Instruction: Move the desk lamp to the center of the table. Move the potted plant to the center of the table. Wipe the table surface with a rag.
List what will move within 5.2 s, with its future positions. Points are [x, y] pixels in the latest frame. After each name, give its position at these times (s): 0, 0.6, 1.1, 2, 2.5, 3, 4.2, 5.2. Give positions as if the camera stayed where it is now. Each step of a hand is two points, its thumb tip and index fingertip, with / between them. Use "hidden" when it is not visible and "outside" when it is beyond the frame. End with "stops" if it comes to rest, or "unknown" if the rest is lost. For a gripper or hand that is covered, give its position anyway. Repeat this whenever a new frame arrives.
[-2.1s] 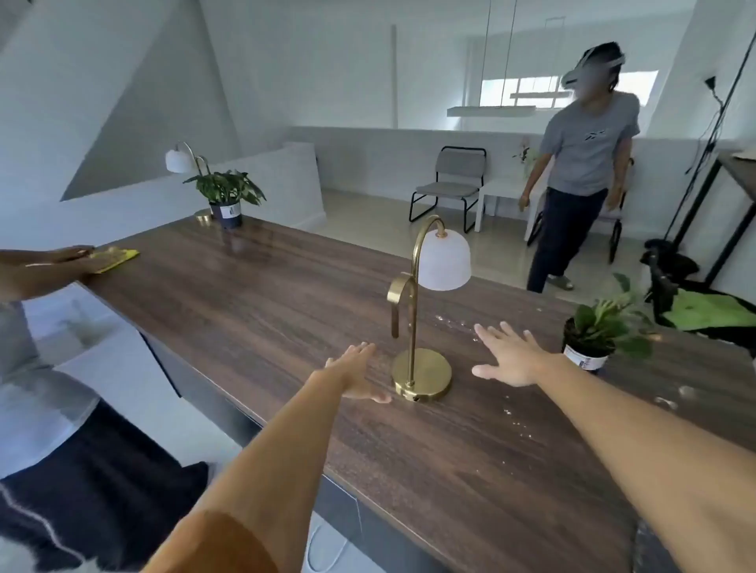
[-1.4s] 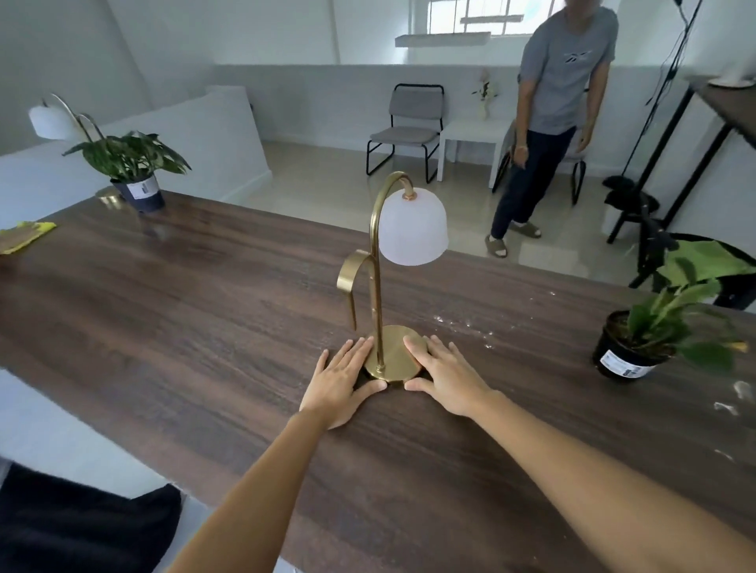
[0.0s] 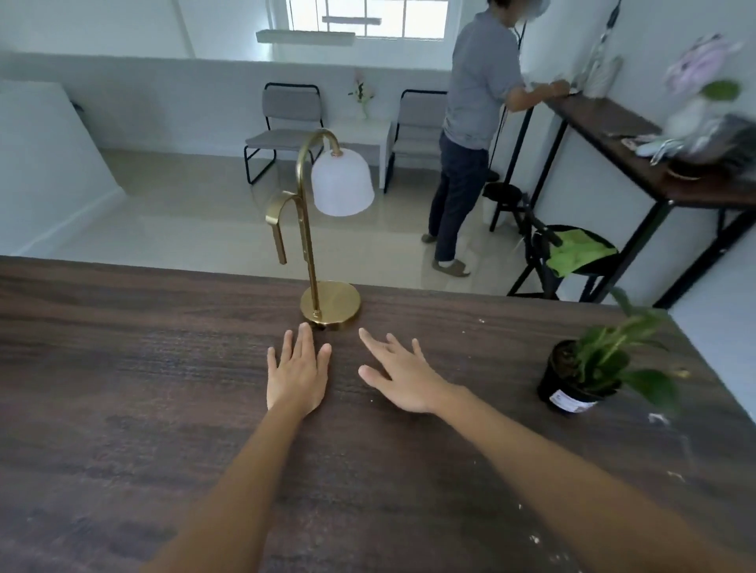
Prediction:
small leafy plant in black pot: [586, 366] [586, 366] [454, 330] [325, 344] stops
left hand: [324, 347]/[302, 325] [562, 381]/[534, 356] [430, 342]/[420, 318] [327, 446]/[290, 414] outside/[404, 521] outside/[413, 524] outside/[366, 526] outside/[369, 524]
right hand: [363, 366]/[363, 329] [614, 414]/[622, 391] [472, 352]/[464, 333] [426, 437]/[418, 400] outside outside outside outside

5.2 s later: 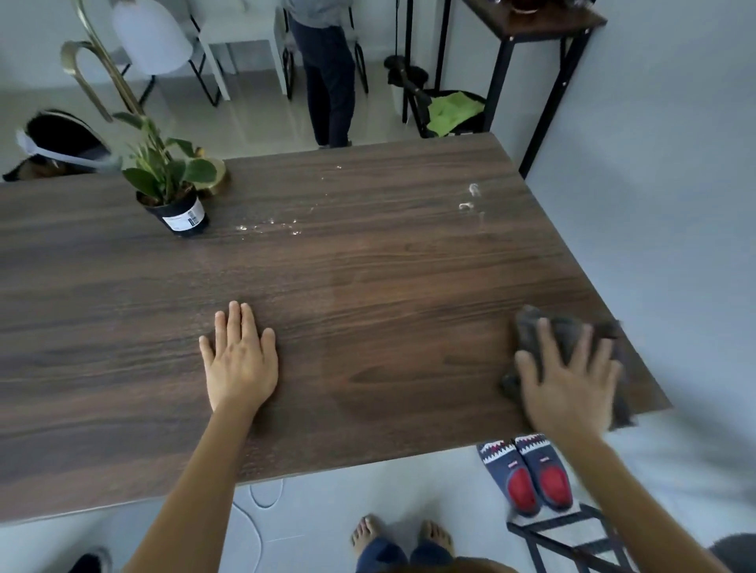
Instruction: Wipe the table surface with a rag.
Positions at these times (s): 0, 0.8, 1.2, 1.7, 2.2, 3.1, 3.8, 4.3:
dark gray rag: [567, 366] [494, 372] [474, 408] [602, 336] [592, 329] [471, 211] [475, 145] [542, 252]
left hand: [266, 330]/[241, 307] [267, 328]/[243, 304] [307, 325]/[284, 300] [439, 309]/[413, 275] [445, 312]/[415, 275] [417, 256]/[393, 235] [394, 254]/[370, 230] [394, 254]/[369, 232]
right hand: [521, 354]/[540, 331] [451, 369]/[470, 334] [451, 412]/[457, 370] [562, 318]/[593, 287] [563, 333]/[568, 295] [443, 217]/[440, 194] [447, 142]/[460, 129] [515, 262]/[516, 230]

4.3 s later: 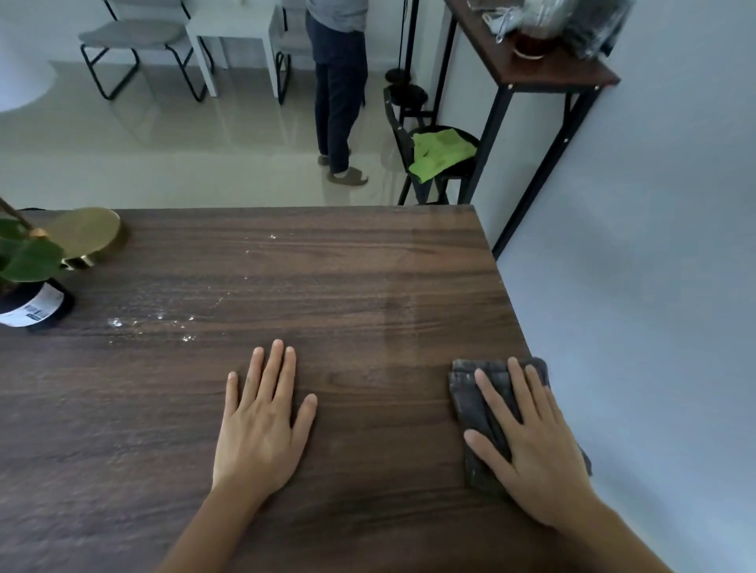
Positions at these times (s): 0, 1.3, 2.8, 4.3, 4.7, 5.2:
dark gray rag: [510, 419] [511, 424] [415, 222] [192, 228] [437, 248] [180, 273]
left hand: [310, 395]/[285, 350] [310, 393]/[287, 348] [104, 384]/[38, 380] [108, 384]/[38, 377] [101, 386]/[35, 379] [92, 389]/[41, 374]
right hand: [473, 430]/[481, 372] [479, 435]/[487, 370] [369, 204]/[410, 197] [156, 226]/[156, 206] [407, 241]/[418, 218] [129, 274]/[145, 244]

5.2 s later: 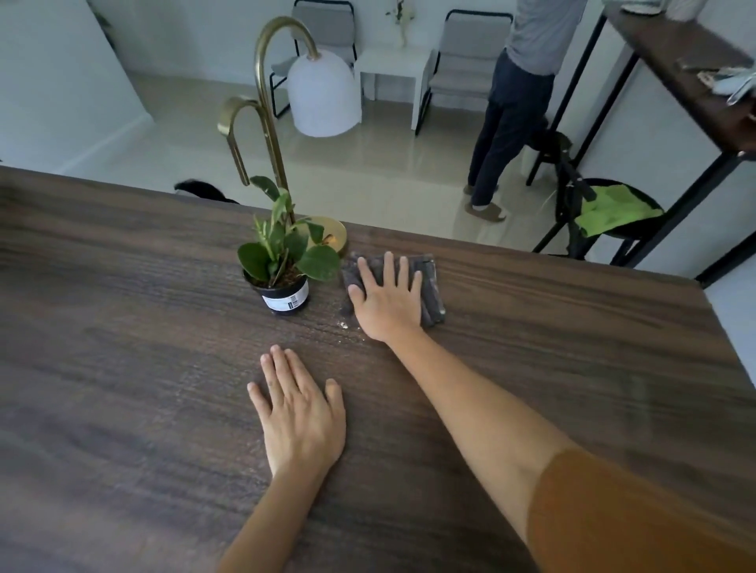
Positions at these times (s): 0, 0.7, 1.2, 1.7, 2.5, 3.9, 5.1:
dark gray rag: [392, 289] [595, 363] [494, 410] [391, 293] [361, 396] [386, 277] [654, 464]
left hand: [328, 382]/[285, 355] [322, 380]/[284, 352] [232, 416]/[199, 374] [234, 410]/[201, 371] [261, 370]/[232, 334] [262, 368]/[235, 332] [265, 378]/[242, 343]
right hand: [357, 283]/[367, 257] [550, 329]/[578, 312] [461, 415]/[455, 371] [347, 287]/[353, 264] [314, 412]/[307, 367] [347, 276]/[350, 256] [598, 418]/[624, 390]

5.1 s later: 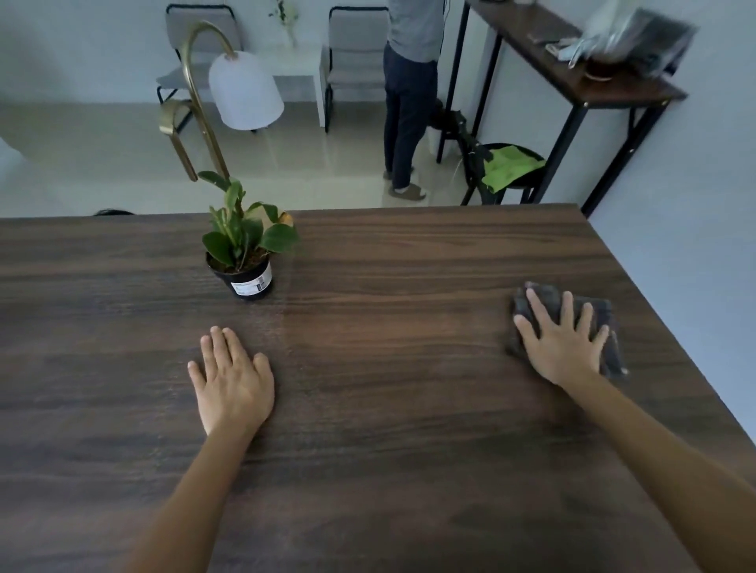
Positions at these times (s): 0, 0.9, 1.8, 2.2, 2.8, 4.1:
dark gray rag: [567, 331] [447, 350] [680, 446] [443, 388] [347, 333] [324, 336]
left hand: [253, 354]/[221, 330] [311, 387]/[275, 357] [311, 383]/[276, 355] [309, 388]/[282, 355] [195, 436]/[164, 400] [174, 436]/[144, 402]
right hand: [524, 310]/[539, 288] [409, 362]/[407, 325] [635, 450]/[621, 398] [396, 407]/[394, 365] [298, 341]/[311, 310] [276, 341]/[292, 307]

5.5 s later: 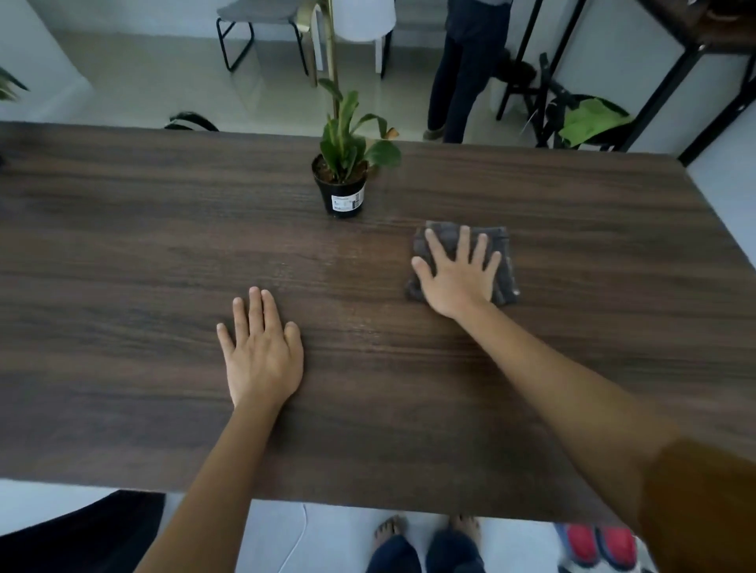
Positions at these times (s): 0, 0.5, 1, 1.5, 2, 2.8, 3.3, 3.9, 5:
dark gray rag: [463, 262] [517, 283] [405, 306] [402, 261] [575, 299] [527, 394] [702, 458] outside [740, 407]
left hand: [287, 322]/[261, 292] [288, 325]/[262, 294] [287, 322]/[261, 291] [285, 321]/[260, 291] [285, 320]/[260, 291] [361, 343]/[347, 302] [360, 343]/[348, 303] [422, 336]/[400, 291] [529, 315]/[485, 268]
right hand: [418, 256]/[433, 231] [476, 277]/[483, 249] [379, 325]/[360, 293] [365, 266]/[360, 240] [529, 274]/[553, 255] [474, 385]/[498, 348] [636, 412]/[661, 392] outside [684, 411]/[687, 362]

